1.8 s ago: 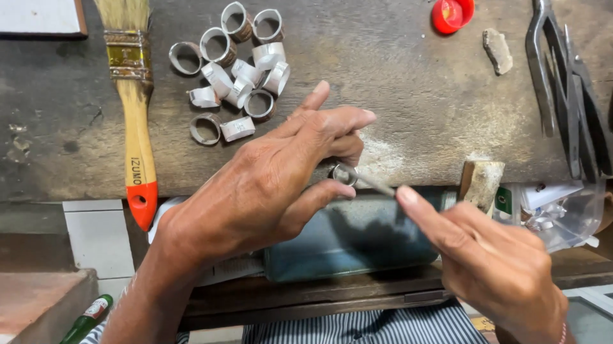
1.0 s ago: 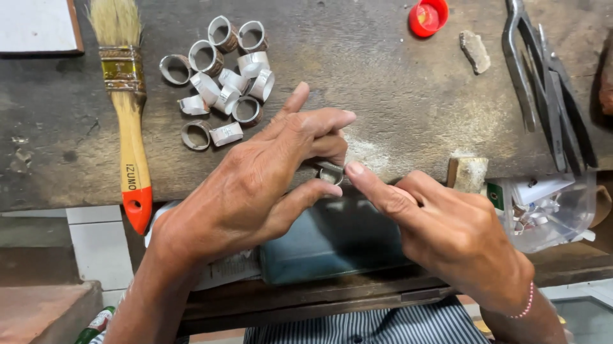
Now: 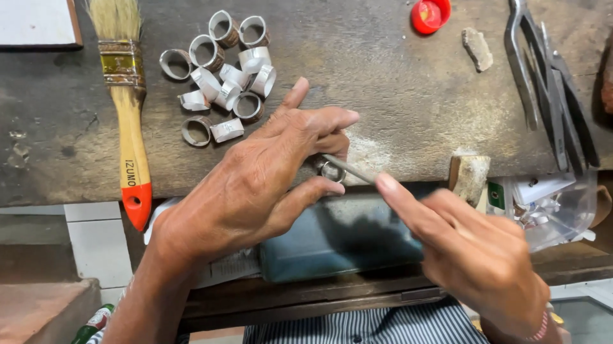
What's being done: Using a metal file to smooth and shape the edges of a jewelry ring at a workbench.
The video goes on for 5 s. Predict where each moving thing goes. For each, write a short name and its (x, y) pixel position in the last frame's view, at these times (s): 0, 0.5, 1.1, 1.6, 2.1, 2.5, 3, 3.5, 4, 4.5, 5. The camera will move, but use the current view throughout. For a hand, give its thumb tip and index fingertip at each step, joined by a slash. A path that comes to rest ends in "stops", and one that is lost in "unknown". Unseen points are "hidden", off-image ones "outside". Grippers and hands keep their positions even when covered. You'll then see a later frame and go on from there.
silver ring: (331, 171) (331, 172) (332, 172) (335, 175) (352, 187) (404, 231) (408, 222) (401, 222) (409, 225) stops
metal needle file with red handle: (358, 173) (360, 178) (344, 179) (342, 169) (416, 206) (401, 204) (398, 198) (413, 199) (421, 195) stops
left hand: (341, 180)/(352, 116) (339, 180)/(353, 117) (341, 184)/(354, 122) (346, 183)/(356, 123) (365, 195)/(373, 136) (406, 237)/(396, 188) (407, 236)/(391, 176) (408, 239)/(405, 184) (410, 246)/(424, 211) (407, 242)/(412, 218) (411, 248)/(405, 220)
right hand: (449, 202)/(387, 181) (453, 212)/(391, 194) (412, 212)/(371, 185) (404, 191)/(360, 169) (438, 239)/(424, 218) (421, 237)/(413, 221) (408, 232)/(405, 216) (409, 230)/(410, 222) (418, 230)/(415, 226) (423, 225)/(416, 221) (425, 225)/(418, 212)

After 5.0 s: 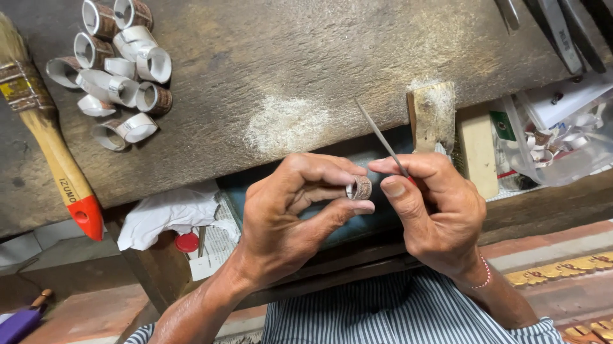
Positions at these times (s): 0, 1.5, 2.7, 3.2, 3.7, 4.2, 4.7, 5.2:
metal needle file with red handle: (383, 140) (375, 161) (370, 163) (369, 169) (371, 167) (368, 165) (366, 165) (399, 160)
left hand: (366, 208)/(347, 179) (375, 204)/(360, 175) (362, 193)/(353, 170) (366, 208)/(361, 176) (356, 199)/(354, 169) (359, 198)/(356, 165) (359, 198)/(355, 163) (356, 203)/(363, 157)
right hand: (391, 179)/(384, 166) (387, 188)/(384, 174) (385, 189)/(382, 178) (384, 193)/(382, 182) (386, 191)/(381, 179) (384, 190)/(380, 178) (383, 191)/(379, 178) (400, 184)/(390, 176)

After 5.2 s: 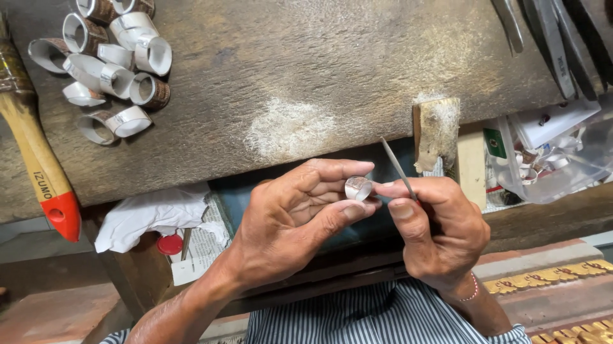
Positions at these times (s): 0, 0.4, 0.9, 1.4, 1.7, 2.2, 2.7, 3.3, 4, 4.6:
silver ring: (358, 188) (357, 187) (355, 187) (352, 191) (320, 176) (281, 163) (279, 166) (262, 146) (249, 146) (246, 147)
metal needle file with red handle: (400, 172) (402, 171) (400, 172) (396, 173) (400, 164) (369, 154) (364, 155) (364, 152) (341, 147) (315, 167)
left hand: (359, 214)/(368, 168) (351, 205)/(367, 167) (351, 201)/(368, 173) (349, 209)/(367, 168) (314, 195)/(335, 146) (275, 179)/(283, 133) (297, 198)/(286, 141) (272, 156)/(251, 103) (274, 156)/(238, 119) (259, 156)/(241, 136)
right hand: (401, 197)/(391, 187) (402, 197)/(392, 189) (404, 198)/(395, 185) (404, 198)/(392, 186) (403, 192)/(392, 182) (377, 183)/(373, 168) (374, 183)/(369, 167) (380, 196)/(382, 162) (378, 193)/(372, 162) (376, 201)/(346, 177)

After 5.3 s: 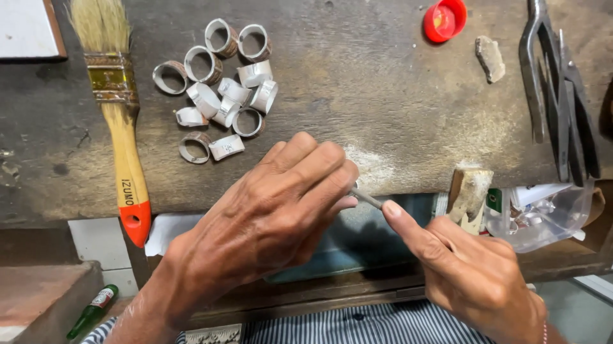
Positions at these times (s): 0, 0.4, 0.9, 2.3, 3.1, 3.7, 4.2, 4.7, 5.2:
metal needle file with red handle: (369, 200) (373, 204) (365, 193) (360, 190) (369, 189) (357, 187) (369, 196) (371, 199) (363, 196)
left hand: (355, 196)/(343, 189) (354, 192)/(341, 185) (354, 190)/(339, 189) (359, 199)/(342, 180) (365, 202)/(340, 181) (359, 192)/(344, 173) (353, 197)/(343, 176) stops
right hand: (422, 231)/(395, 206) (430, 241)/(402, 216) (426, 216)/(381, 194) (425, 224)/(381, 201) (436, 224)/(396, 200) (426, 215)/(383, 194) (443, 227)/(401, 206) (442, 230)/(401, 210) (426, 229)/(390, 205)

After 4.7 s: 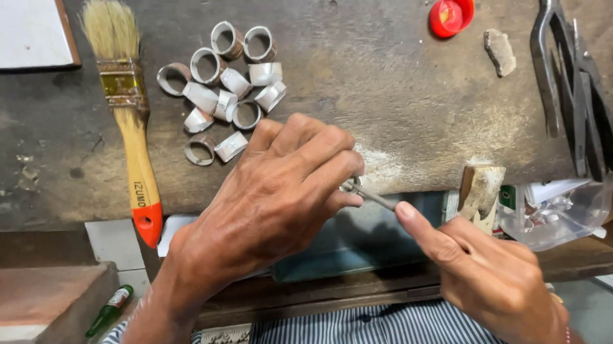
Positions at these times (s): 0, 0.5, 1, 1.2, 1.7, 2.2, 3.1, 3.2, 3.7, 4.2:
metal needle file with red handle: (376, 199) (369, 196) (359, 189) (370, 186) (374, 194) (373, 196) (370, 192) (358, 181) (353, 176) (354, 182)
left hand: (365, 200)/(347, 177) (358, 197)/(344, 179) (352, 200)/(344, 176) (356, 205)/(347, 173) (363, 201)/(345, 175) (368, 200)/(343, 176) (367, 197)/(343, 175) (352, 193)/(344, 175) (360, 200)/(370, 158) (349, 196)/(358, 133)
right hand: (449, 229)/(407, 210) (432, 228)/(396, 205) (418, 216)/(380, 192) (442, 212)/(396, 193) (450, 221)/(405, 204) (440, 224)/(404, 203) (432, 223)/(398, 197) (412, 206)/(376, 183) (419, 198)/(375, 182) (420, 205)/(375, 184)

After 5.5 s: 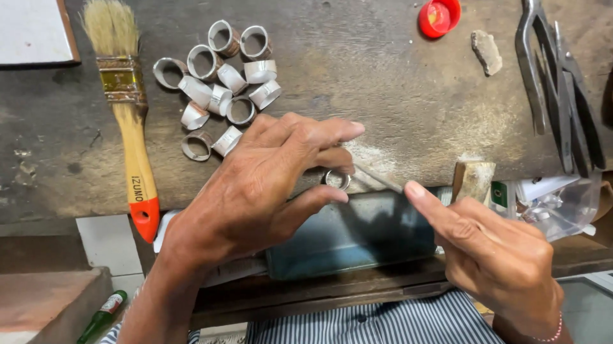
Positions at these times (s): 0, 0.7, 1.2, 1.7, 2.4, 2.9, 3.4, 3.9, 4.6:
metal needle file with red handle: (381, 178) (344, 178) (349, 176) (361, 178) (337, 179) (334, 174) (337, 172) (346, 177) (354, 180)
left hand: (349, 197)/(353, 132) (343, 195)/(349, 126) (343, 191)/(346, 125) (346, 191)/(349, 123) (336, 188)/(348, 129) (334, 189)/(345, 130) (338, 191)/(347, 132) (343, 194)/(346, 129) (344, 193)/(348, 130)
right hand: (448, 208)/(419, 189) (405, 203)/(365, 181) (406, 204)/(376, 178) (454, 207)/(395, 183) (402, 204)/(364, 185) (398, 196)/(355, 176) (404, 189)/(357, 172) (413, 201)/(372, 178) (421, 207)/(383, 183)

